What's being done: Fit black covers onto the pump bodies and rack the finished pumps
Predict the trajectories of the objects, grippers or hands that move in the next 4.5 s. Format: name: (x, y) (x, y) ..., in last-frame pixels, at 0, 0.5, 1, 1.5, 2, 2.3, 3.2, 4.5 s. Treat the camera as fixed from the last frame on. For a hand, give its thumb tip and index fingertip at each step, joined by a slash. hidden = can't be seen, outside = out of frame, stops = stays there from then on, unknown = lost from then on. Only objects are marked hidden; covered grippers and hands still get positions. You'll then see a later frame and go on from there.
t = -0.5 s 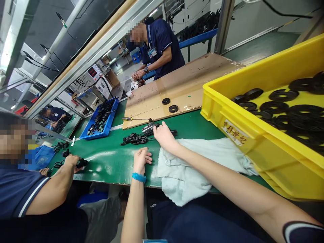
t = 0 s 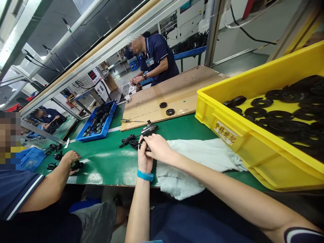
black pump with coiled cord: (145, 144) (137, 169) (152, 158) (184, 156) (182, 155) (184, 158) (181, 156) (179, 152)
left hand: (145, 141)/(146, 137) (139, 158)/(142, 156) (165, 162)/(156, 150) (194, 171)/(185, 147) (189, 169)/(182, 149) (191, 173)/(187, 151) (184, 169)/(185, 150) (187, 162)/(183, 145)
right hand: (146, 149)/(146, 142) (139, 152)/(132, 152) (166, 138)/(158, 134) (196, 150)/(191, 149) (199, 154)/(189, 157) (196, 157)/(197, 163) (190, 151)/(199, 157) (187, 145)/(196, 153)

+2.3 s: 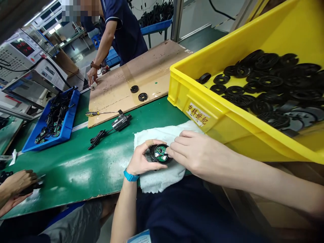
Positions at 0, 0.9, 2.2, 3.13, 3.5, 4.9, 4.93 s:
black pump with coiled cord: (160, 154) (157, 152) (154, 147) (147, 146) stops
left hand: (169, 169)/(162, 144) (162, 168)/(160, 142) (164, 158)/(157, 138) (159, 155)/(151, 137) unknown
right hand: (174, 153)/(174, 158) (166, 143)/(175, 148) (162, 137)/(171, 144) (153, 134)/(162, 143) (151, 135)/(158, 141) (151, 134)/(147, 129) (152, 134)/(147, 127)

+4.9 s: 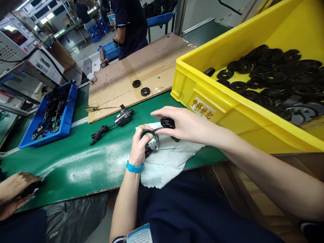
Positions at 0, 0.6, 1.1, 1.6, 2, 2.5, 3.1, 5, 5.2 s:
black pump with coiled cord: (152, 141) (151, 141) (152, 140) (164, 136) (167, 136) (166, 137) stops
round black slotted cover: (145, 92) (145, 92) (145, 92) (145, 92) (145, 92) (145, 92) (145, 92) (161, 135) (163, 135)
left hand: (152, 135)/(151, 131) (155, 136)/(153, 134) (165, 147)/(158, 135) (176, 147)/(171, 131) (182, 157)/(176, 122) (143, 93)/(142, 91) (148, 97)/(149, 86) (169, 140)/(161, 121) (172, 144)/(164, 122)
right hand: (158, 128)/(152, 121) (163, 131)/(163, 117) (169, 131)/(165, 133) (190, 130)/(177, 131) (195, 129)/(184, 132) (195, 127)/(183, 133) (197, 130)/(184, 135) unknown

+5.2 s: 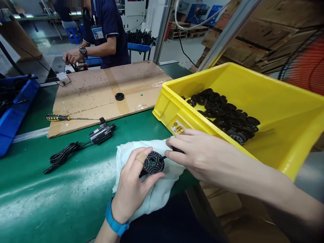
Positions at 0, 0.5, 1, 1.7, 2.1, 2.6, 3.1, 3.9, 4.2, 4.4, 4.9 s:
black pump with coiled cord: (153, 165) (153, 163) (153, 163) (154, 163) (155, 164) (157, 163) (159, 165) (159, 162) (162, 161) (161, 160) (157, 162)
round black slotted cover: (153, 163) (153, 160) (154, 160) (154, 160) (154, 161) (156, 160) (157, 163) (158, 160) (161, 159) (161, 159) (156, 160)
left hand: (163, 173)/(156, 148) (161, 169)/(157, 145) (163, 167)/(159, 145) (165, 168)/(157, 146) (164, 166)/(159, 149) (159, 167)/(159, 148) (165, 163)/(163, 149) (162, 158)/(161, 148) (161, 159)/(160, 148) (155, 160)/(158, 148) (153, 159)/(149, 144)
right hand: (183, 154)/(176, 160) (178, 154)/(176, 160) (174, 156)/(175, 158) (174, 156)/(178, 160) (170, 157)/(178, 161) (171, 159)/(179, 161) (169, 158)/(175, 160) (180, 173)/(174, 175) (166, 163)/(157, 148) (165, 153)/(152, 142) (161, 154)/(149, 148)

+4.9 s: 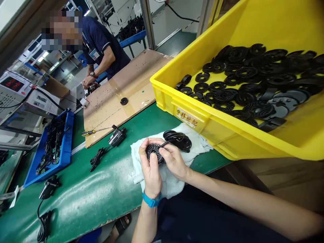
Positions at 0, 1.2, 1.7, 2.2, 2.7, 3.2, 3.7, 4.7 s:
black pump with coiled cord: (155, 155) (159, 156) (156, 158) (158, 160) (156, 159) (157, 161) (155, 162) (156, 165)
round black slotted cover: (155, 153) (159, 155) (158, 157) (158, 158) (156, 158) (157, 160) (154, 161) (156, 163)
left hand: (152, 153)/(147, 140) (170, 159)/(160, 146) (163, 157)/(158, 146) unknown
right hand: (157, 147)/(146, 145) (167, 134)/(156, 138) (158, 154)/(156, 161) (157, 174)/(150, 168) (161, 169)/(149, 164) (171, 181)/(158, 172) (154, 165)/(146, 142) (155, 166)/(150, 158)

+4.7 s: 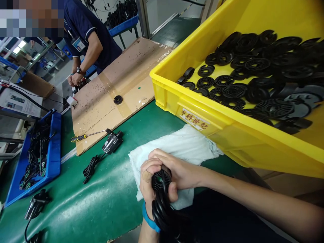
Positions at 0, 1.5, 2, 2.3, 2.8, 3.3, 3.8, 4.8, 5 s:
black pump with coiled cord: (161, 182) (167, 177) (168, 178) (167, 173) (169, 167) (169, 180) (167, 165) (165, 172) (166, 167)
round black slotted cover: (160, 180) (167, 175) (167, 176) (166, 171) (167, 161) (166, 161) (165, 162) (163, 176) (124, 180)
left hand: (174, 182)/(160, 169) (181, 174)/(162, 163) (184, 176)/(163, 162) (179, 169)/(163, 157) (175, 162)/(171, 151) (172, 159)/(173, 150) (178, 161)/(165, 148) (176, 182)/(153, 161) (131, 183)/(122, 167)
right hand: (159, 180)/(152, 171) (161, 183)/(156, 167) (161, 182)/(156, 167) (174, 171)/(160, 145) (179, 169)/(172, 173) (183, 195)/(153, 187) (192, 132)/(172, 131) (161, 148)/(153, 161) (160, 147)/(152, 160)

